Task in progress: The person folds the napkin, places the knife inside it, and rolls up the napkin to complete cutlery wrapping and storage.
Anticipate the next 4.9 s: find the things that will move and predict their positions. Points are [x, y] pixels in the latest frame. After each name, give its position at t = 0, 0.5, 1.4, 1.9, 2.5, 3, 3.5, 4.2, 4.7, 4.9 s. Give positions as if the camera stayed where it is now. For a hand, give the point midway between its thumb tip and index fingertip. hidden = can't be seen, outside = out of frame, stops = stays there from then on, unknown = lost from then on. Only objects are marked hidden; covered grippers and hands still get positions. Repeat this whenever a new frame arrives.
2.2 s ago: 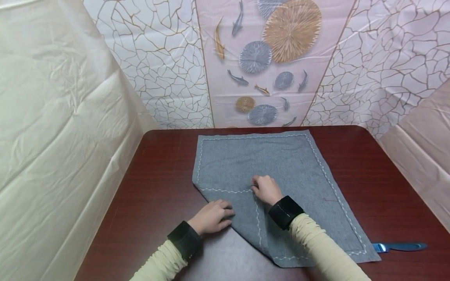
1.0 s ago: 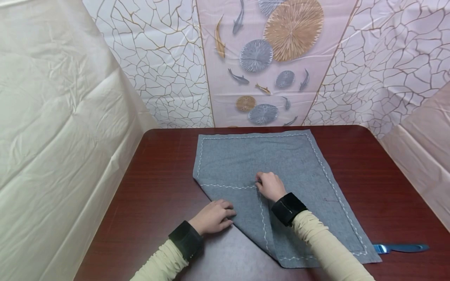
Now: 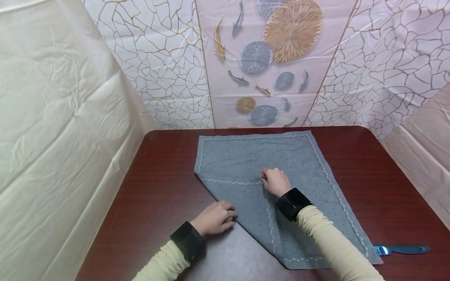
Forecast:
left hand: [241, 219] [241, 218] [243, 218] [243, 218] [245, 217] [247, 217] [249, 217] [252, 215] stops
right hand: [267, 178] [268, 176] [274, 174] [276, 173] [280, 172] [282, 169] [283, 166] [288, 163] [290, 162] [291, 161]

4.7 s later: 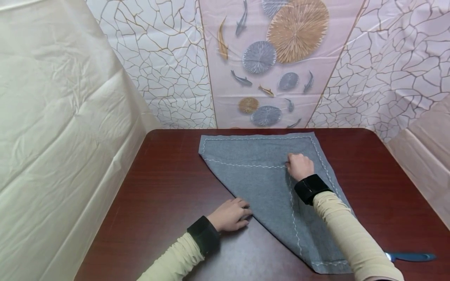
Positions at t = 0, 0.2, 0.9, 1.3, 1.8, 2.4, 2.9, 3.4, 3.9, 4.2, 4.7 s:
gray cloth napkin with white stitching: [281, 184] [281, 184] [283, 183] [283, 182] [284, 181] [284, 180] [284, 179] stops
left hand: [255, 217] [256, 217] [258, 216] [259, 215] [261, 214] [262, 214] [263, 213] [264, 212] [265, 210] stops
right hand: [293, 164] [294, 163] [298, 160] [299, 158] [302, 157] [305, 155] [308, 156] [309, 153] [310, 152] stops

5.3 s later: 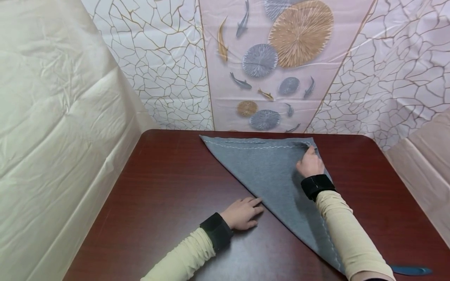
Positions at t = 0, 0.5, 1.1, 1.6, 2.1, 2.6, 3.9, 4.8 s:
left hand: [265, 215] [267, 213] [270, 211] [271, 211] [271, 210] [272, 210] [255, 186] [249, 190]
right hand: [310, 153] [313, 149] [314, 146] [316, 145] [316, 144] [317, 143] [295, 184] [292, 186]

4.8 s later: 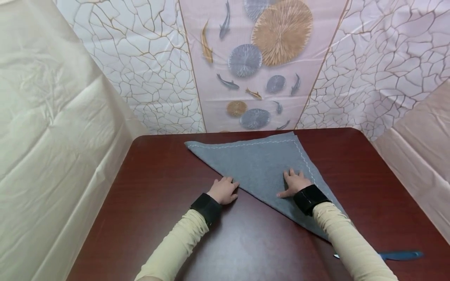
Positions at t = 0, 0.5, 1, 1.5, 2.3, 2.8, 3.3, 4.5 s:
gray cloth napkin with white stitching: [271, 172] [268, 173] [265, 174] [262, 176] [260, 178] [258, 182] [255, 185] [254, 189]
left hand: [243, 189] [241, 193] [240, 197] [240, 201] [239, 207] [239, 215] [238, 222] [239, 228]

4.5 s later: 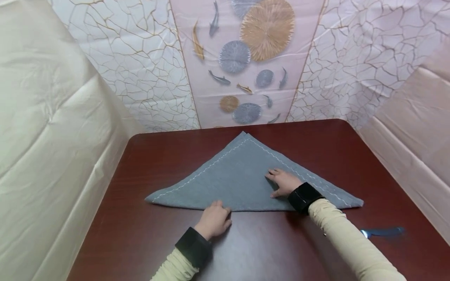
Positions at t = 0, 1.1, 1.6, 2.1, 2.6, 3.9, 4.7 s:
shiny blue knife: [367, 233] [368, 233] [367, 235] [353, 217] [332, 204] [292, 194] [275, 192]
left hand: [235, 216] [235, 215] [233, 215] [233, 214] [233, 213] [207, 209] [203, 212]
right hand: [273, 185] [380, 236] [373, 235] [358, 218] [339, 206] [301, 196] [283, 194]

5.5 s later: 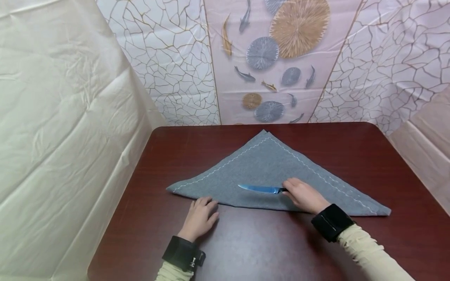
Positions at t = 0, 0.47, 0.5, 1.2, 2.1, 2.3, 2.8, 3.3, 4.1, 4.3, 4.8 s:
shiny blue knife: [278, 190] [273, 190] [273, 190] [271, 198] [272, 201] [272, 201] [272, 201] [272, 202] [268, 202] stops
left hand: [222, 206] [222, 206] [222, 206] [223, 205] [186, 187] [176, 185] [181, 185] [186, 173] [221, 174] [222, 175] [221, 180]
right hand: [288, 192] [282, 192] [282, 193] [278, 199] [279, 199] [279, 200] [279, 201] [278, 200] [229, 181] [225, 184] [230, 182]

